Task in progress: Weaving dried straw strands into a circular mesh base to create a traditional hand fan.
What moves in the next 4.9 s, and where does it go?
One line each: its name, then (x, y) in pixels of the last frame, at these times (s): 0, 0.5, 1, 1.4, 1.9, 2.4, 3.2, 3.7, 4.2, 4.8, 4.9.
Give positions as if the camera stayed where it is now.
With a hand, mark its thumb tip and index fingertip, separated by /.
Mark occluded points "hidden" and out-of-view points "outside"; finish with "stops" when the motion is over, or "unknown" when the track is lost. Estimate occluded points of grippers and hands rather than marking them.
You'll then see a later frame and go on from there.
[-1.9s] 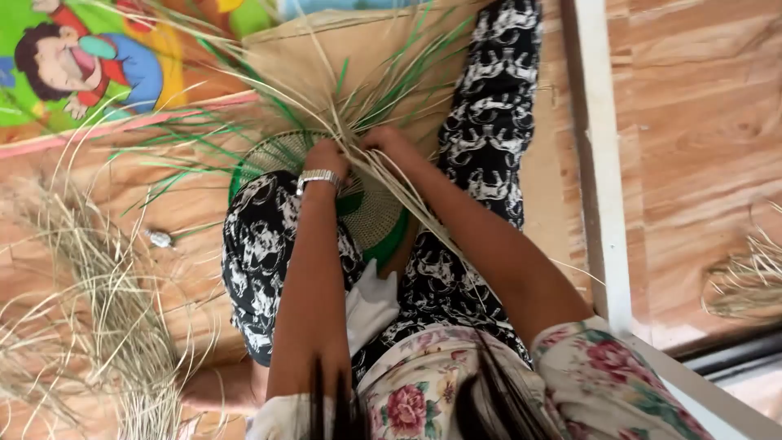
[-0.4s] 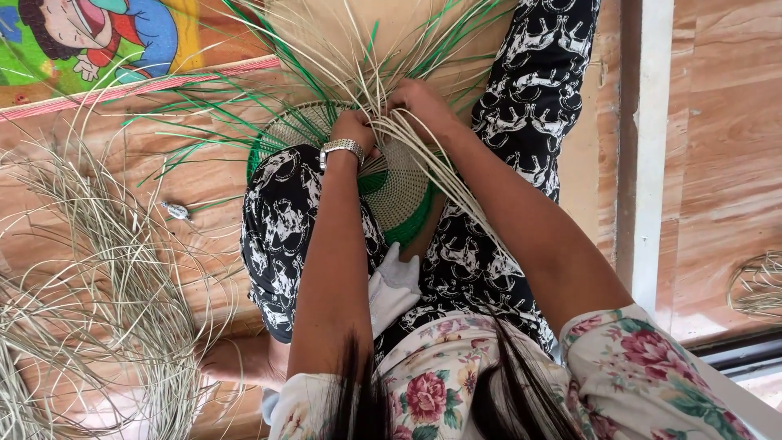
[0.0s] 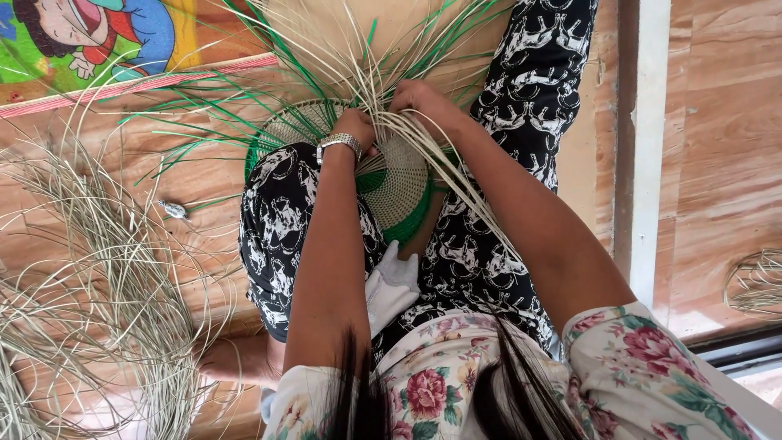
left hand: (367, 132)/(377, 142) (367, 129)/(385, 127) (371, 129)/(387, 136) (367, 134)/(389, 130) (374, 125)/(389, 132) (376, 133)/(392, 130) (377, 128)/(388, 132) (373, 125)/(384, 131) (378, 123)/(387, 134) (378, 128)/(383, 133) (376, 127)/(379, 132)
right hand: (385, 129)/(388, 123) (393, 121)/(386, 117) (392, 113)/(389, 113) (396, 110)/(391, 111) (393, 132)/(392, 131) (386, 110)/(388, 108) (393, 110)/(394, 111) (395, 123)/(396, 124) (408, 101)/(399, 105) (392, 113)/(391, 114) (391, 114)/(391, 117)

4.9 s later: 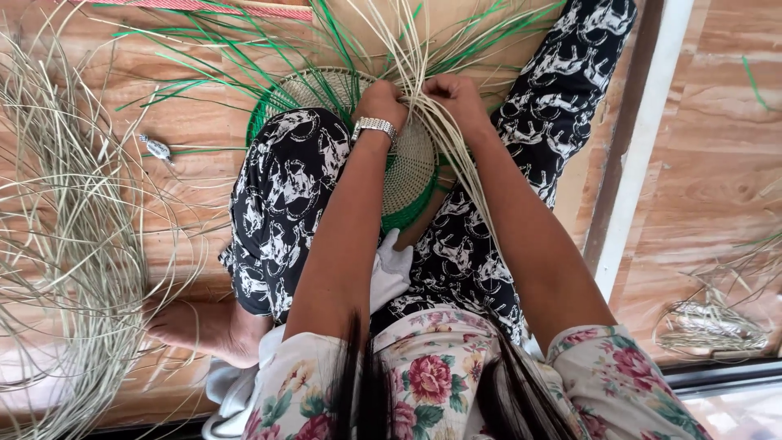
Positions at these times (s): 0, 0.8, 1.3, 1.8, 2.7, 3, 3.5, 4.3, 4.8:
round green and straw woven fan: (347, 150) (348, 149) (344, 147) (345, 146) (339, 145) (331, 144) (329, 142) (338, 141) (351, 136)
left hand: (396, 109)/(398, 114) (376, 31)/(376, 17) outside/(308, 8) (351, 43)/outside (411, 99)/(423, 106) (414, 79)/(417, 86) (438, 64)/(435, 79) (399, 87)/(389, 95) (420, 110)/(414, 101)
right hand: (420, 98)/(420, 101) (413, 163)/(415, 144) (548, 274)/(541, 278) (489, 102)/(489, 94) (477, 49)/(471, 45) (488, 46)/(484, 50) (417, 133)/(407, 104) (418, 95)/(420, 114) (425, 100)/(433, 110)

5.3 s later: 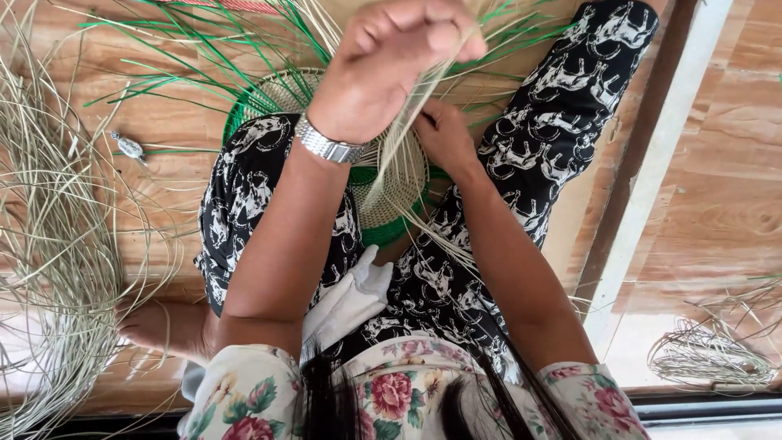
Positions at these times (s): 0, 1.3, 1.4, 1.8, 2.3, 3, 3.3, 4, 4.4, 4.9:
round green and straw woven fan: (330, 156) (330, 157) (331, 157) (325, 158) (319, 163) (319, 160) (318, 159) (316, 158) (311, 157) (298, 165)
left hand: (446, 34)/(476, 37) (410, 124)/(397, 125) (406, 123)/(394, 126) (392, 123)/(390, 128) (393, 120)/(398, 126) (395, 122)/(397, 126) (386, 125)/(392, 128) (420, 121)/(395, 133) (353, 45)/(359, 59) (550, 115)/(500, 137)
right hand: (413, 115)/(411, 121) (415, 113)/(409, 122) (415, 113)/(407, 120) (412, 116)/(411, 126) (407, 119)/(410, 127) (408, 118)/(417, 129) (408, 118)/(408, 125) (411, 125)/(400, 122) (408, 127)/(397, 123) (398, 123)/(395, 113)

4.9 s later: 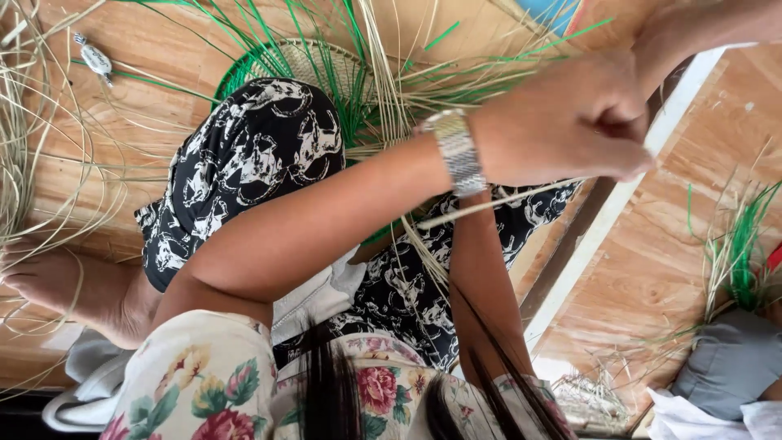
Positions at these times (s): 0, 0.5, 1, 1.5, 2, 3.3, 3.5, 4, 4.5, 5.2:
left hand: (645, 164)/(594, 170) (425, 100)/(422, 116) (438, 120)/(424, 113) (394, 122)/(397, 128) (407, 118)/(411, 121) (423, 130)/(417, 131) (460, 98)/(435, 118) (625, 75)/(597, 110) (427, 100)/(423, 111) (408, 141)/(413, 135)
right hand: (423, 128)/(422, 117) (421, 122)/(432, 129) (424, 131)/(419, 130) (429, 124)/(417, 125) (425, 124)/(424, 130) (427, 135)/(420, 132) (423, 134)/(422, 132) (416, 128)/(412, 128) (420, 124)/(426, 131) (424, 129)/(427, 133)

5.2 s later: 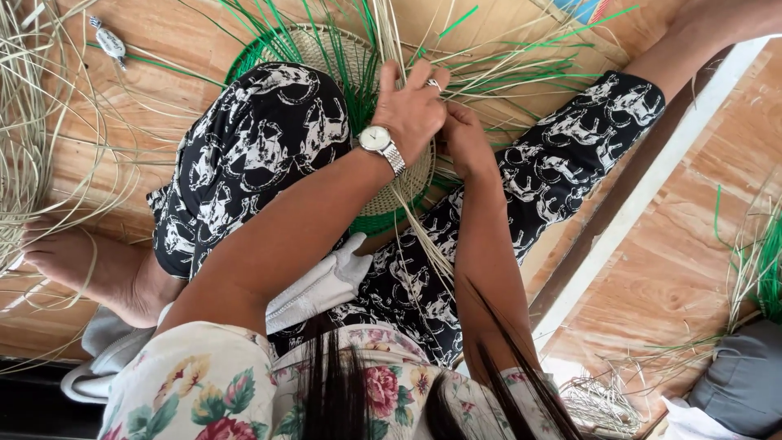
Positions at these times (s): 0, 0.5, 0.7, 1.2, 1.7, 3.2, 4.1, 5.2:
round green and straw woven fan: (331, 128) (332, 129) (332, 128) (331, 126) (327, 123) (327, 126) (337, 128) (361, 131)
left hand: (418, 131)/(424, 125) (427, 118)/(425, 119) (437, 113)/(429, 122) (447, 136)/(423, 121) (473, 49)/(466, 77) (385, 81)/(374, 91) (380, 126)/(373, 132) (383, 123)/(382, 120)
right hand: (436, 119)/(438, 123) (438, 109)/(432, 118) (438, 110)/(440, 121) (438, 123)/(432, 117) (420, 124)/(426, 113) (422, 112)/(427, 116) (420, 114)/(411, 106) (418, 100)/(413, 102)

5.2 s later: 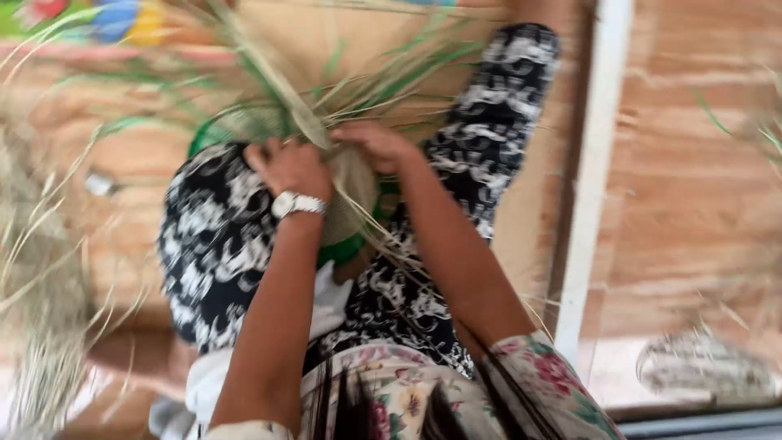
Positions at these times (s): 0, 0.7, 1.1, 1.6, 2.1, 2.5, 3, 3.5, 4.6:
round green and straw woven fan: (296, 178) (281, 183) (283, 186) (285, 183) (282, 182) (277, 182) (282, 194) (289, 195) (272, 177)
single dried straw strand: hidden (305, 123) (308, 126) (270, 213) (272, 183) (233, 151) (116, 137) hidden hidden
left hand: (313, 165)/(314, 163) (305, 192)/(317, 167) (312, 188)/(323, 180) (226, 241)/(251, 235) (236, 211)/(246, 217) (201, 187)/(209, 192) (127, 159)/(133, 167) (183, 257)/(193, 250) (184, 216)/(185, 210)
right hand: (328, 135)/(327, 139) (341, 133)/(341, 134) (341, 134)/(340, 137) (345, 133)/(341, 134) (347, 142)/(348, 132) (347, 136)/(347, 136) (350, 142)/(357, 149) (356, 140)/(362, 145) (354, 149)/(358, 153)

